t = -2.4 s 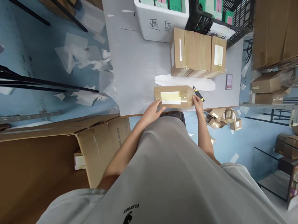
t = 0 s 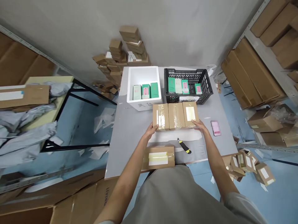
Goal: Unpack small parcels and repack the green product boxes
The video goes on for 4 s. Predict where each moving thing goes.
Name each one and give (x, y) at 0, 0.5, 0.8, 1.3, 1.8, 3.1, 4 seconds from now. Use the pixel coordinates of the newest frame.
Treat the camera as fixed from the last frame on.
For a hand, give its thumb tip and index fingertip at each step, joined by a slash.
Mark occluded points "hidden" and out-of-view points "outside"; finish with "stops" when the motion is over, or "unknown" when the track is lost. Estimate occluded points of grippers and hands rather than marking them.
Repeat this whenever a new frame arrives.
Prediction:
taped cardboard parcel with white label: (159, 158) (159, 158) (159, 158) (159, 158) (159, 158) (154, 157) (151, 158)
row of three cardboard parcels: (176, 116) (164, 119) (142, 123) (141, 119) (144, 126) stops
black and yellow utility knife: (184, 146) (184, 146) (184, 146) (184, 146) (184, 146) (176, 139) (149, 161)
left hand: (161, 124)/(157, 120) (149, 129)/(147, 126) (126, 135)/(125, 132) (125, 129)/(124, 123) unknown
right hand: (191, 120)/(192, 118) (182, 124)/(184, 121) (162, 127)/(167, 123) (160, 122)/(165, 118) (171, 128)/(179, 122) (176, 141)/(178, 139) (148, 162)/(156, 157)

